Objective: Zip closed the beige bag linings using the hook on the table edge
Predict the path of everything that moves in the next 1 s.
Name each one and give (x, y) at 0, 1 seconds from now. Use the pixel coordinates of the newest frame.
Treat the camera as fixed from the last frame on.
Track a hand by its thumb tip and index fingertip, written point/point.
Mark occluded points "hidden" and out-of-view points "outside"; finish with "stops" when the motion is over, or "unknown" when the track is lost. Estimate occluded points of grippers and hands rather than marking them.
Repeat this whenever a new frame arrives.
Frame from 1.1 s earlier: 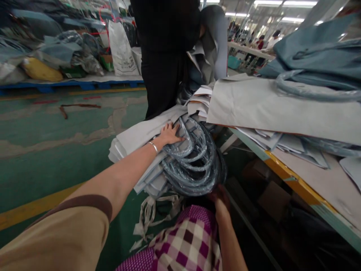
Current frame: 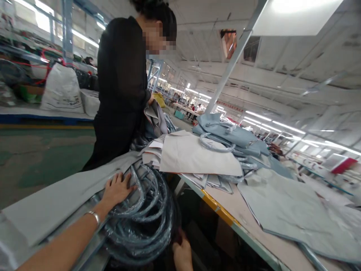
blue bag with beige lining and zipper: (197, 156) (208, 150)
left hand: (132, 184)/(129, 174) (135, 203)/(137, 198)
right hand: (174, 237)/(174, 223) (218, 163)/(214, 162)

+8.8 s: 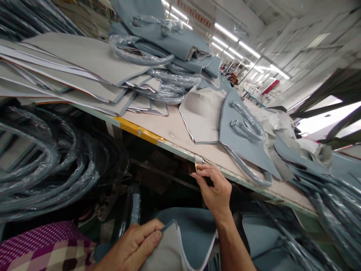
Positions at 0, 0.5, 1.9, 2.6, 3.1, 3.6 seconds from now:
blue bag piece with beige lining and long wrapped handles: (204, 114) (204, 114) (250, 110) (126, 104) hidden hidden
blue bag with beige lining and zipper: (178, 245) (180, 247) hidden hidden hidden (85, 263)
left hand: (164, 231)/(162, 251) (163, 231)/(167, 238) unknown
right hand: (197, 173)/(198, 177) (199, 176)/(201, 169) (313, 90)/(314, 94) unknown

